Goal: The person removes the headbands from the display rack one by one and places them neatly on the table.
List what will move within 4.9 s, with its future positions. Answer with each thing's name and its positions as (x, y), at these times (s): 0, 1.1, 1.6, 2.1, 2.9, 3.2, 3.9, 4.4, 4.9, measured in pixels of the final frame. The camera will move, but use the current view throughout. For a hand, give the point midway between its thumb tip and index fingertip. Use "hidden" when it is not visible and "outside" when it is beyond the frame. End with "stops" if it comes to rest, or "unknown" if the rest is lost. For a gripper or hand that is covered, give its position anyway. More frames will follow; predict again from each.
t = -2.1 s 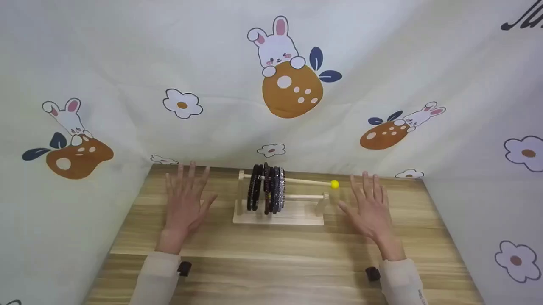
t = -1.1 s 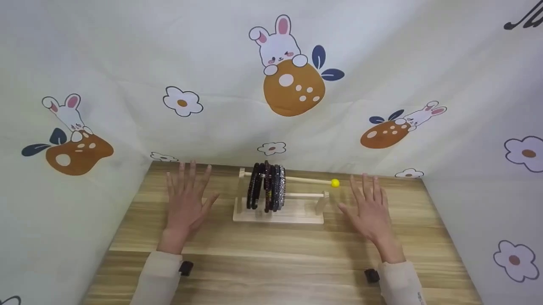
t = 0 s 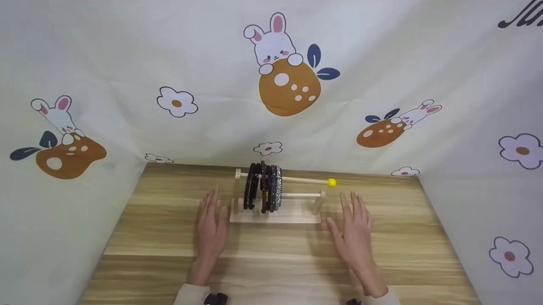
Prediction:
silver rhinestone headband: (278, 186) (278, 186) (278, 186) (278, 185) (279, 185) (280, 185) (287, 185) (302, 183) (312, 184)
left hand: (217, 199) (232, 205) stops
right hand: (332, 208) (300, 200) (281, 196) (274, 195) (274, 194) (276, 194) (286, 192) (303, 190) (316, 189)

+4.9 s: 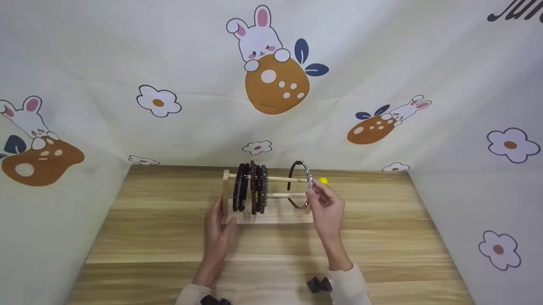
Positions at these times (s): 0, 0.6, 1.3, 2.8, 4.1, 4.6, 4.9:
silver rhinestone headband: (303, 183) (312, 183) (319, 182) (341, 178) (338, 191) (336, 198) (335, 200)
right hand: (307, 188) (317, 188) (325, 186) (348, 184) (342, 203) (340, 210) (340, 214)

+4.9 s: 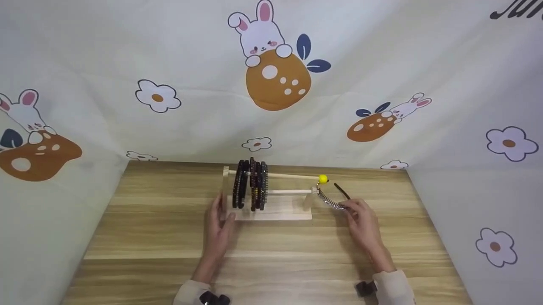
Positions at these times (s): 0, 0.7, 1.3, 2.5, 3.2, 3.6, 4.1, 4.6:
right hand: (339, 211) (336, 219) (335, 221) (340, 204) (304, 208) (290, 208) (285, 202) (277, 200)

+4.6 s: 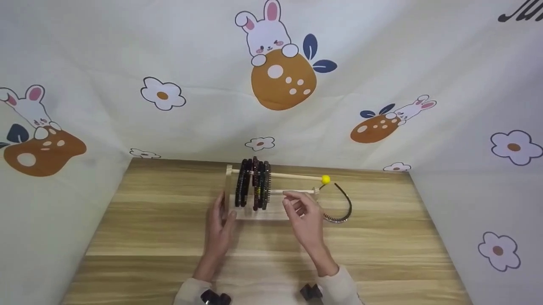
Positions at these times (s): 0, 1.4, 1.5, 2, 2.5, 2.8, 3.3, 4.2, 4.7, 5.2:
dark brown toothed headband: (267, 182) (267, 182) (267, 182) (267, 182) (267, 182) (268, 182) (272, 181) (281, 179) (289, 175) (297, 174)
right hand: (280, 200) (265, 194) (265, 194) (262, 195) (262, 197) (264, 196) (269, 194) (282, 190) (290, 187) (299, 185)

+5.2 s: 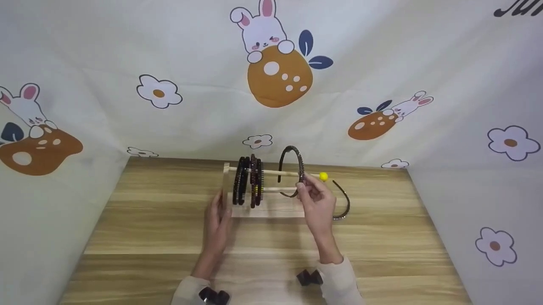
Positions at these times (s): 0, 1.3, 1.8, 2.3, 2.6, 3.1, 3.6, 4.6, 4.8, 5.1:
dark brown toothed headband: (294, 171) (315, 165) (318, 165) (326, 164) (331, 166) (343, 169) (349, 173) (361, 185) (363, 185) (366, 188)
right hand: (297, 182) (319, 177) (322, 176) (330, 175) (335, 177) (344, 182) (347, 189) (363, 203) (364, 206) (366, 209)

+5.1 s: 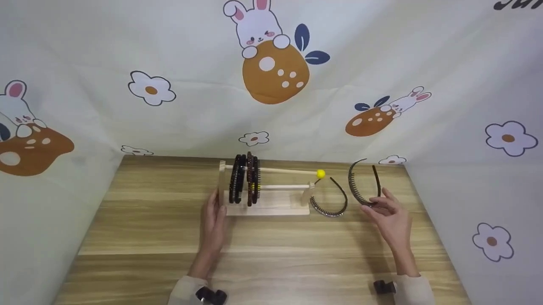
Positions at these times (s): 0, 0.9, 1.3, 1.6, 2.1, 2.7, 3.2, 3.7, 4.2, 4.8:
dark brown toothed headband: (363, 185) (368, 194) (374, 195) (369, 198) (367, 200) stops
right hand: (363, 206) (371, 214) (374, 216) (373, 218) (373, 219) (372, 217) (373, 213) (367, 201) (349, 198) (321, 202)

